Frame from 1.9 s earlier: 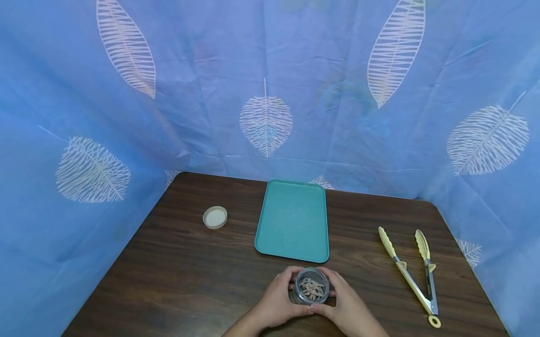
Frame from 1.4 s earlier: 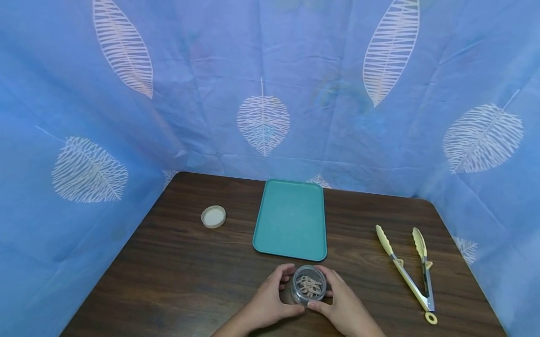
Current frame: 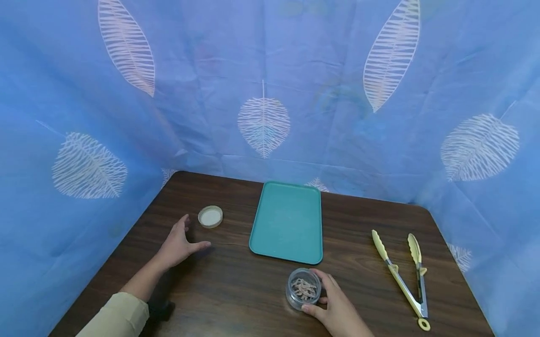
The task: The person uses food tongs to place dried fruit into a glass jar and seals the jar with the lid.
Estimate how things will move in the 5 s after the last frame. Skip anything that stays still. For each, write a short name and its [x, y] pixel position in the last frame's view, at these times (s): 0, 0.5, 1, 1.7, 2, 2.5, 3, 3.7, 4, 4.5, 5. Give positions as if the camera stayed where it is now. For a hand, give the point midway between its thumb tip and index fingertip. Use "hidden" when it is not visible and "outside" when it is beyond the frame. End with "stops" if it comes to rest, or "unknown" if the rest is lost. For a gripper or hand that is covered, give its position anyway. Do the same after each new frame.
cream jar lid: [210, 217] [210, 217] [212, 216] [208, 215] [203, 218] [203, 233] [210, 249] [220, 260] [230, 262] [254, 273] [270, 282]
left hand: [205, 229] [208, 215] [215, 213] [213, 215] [209, 217] [209, 233] [217, 249] [227, 259] [238, 262] [262, 273] [277, 280]

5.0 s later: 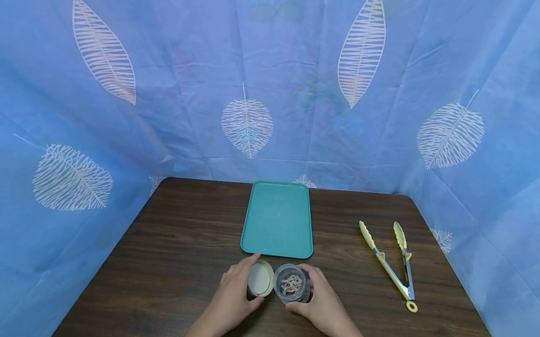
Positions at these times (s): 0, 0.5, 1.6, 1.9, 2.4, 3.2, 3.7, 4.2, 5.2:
cream jar lid: [261, 278] [267, 279] [278, 281] [278, 283] [277, 283] [278, 288] [272, 286] [272, 293] [279, 285]
glass jar of dried fruit: [291, 284] [291, 284] [294, 289] [295, 290] [294, 291] stops
left hand: [268, 276] [278, 273] [289, 278] [288, 281] [288, 283] [287, 295] [282, 281] [287, 293] [285, 289]
right hand: [297, 286] [295, 286] [292, 287] [293, 288] [292, 290] [289, 288] [285, 292] [285, 293] [293, 287]

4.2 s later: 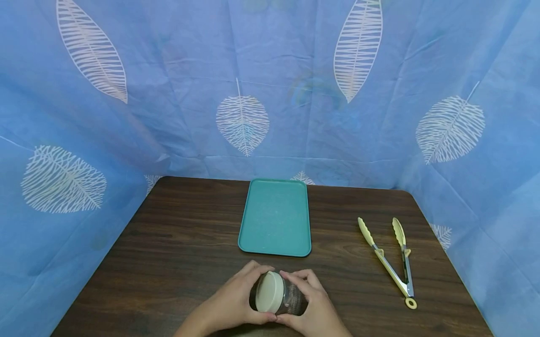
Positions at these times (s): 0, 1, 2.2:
cream jar lid: [269, 293] [276, 285] [282, 278]
glass jar of dried fruit: [289, 296] [289, 293] [283, 286]
left hand: [284, 293] [282, 289] [285, 282]
right hand: [282, 293] [291, 286] [290, 283]

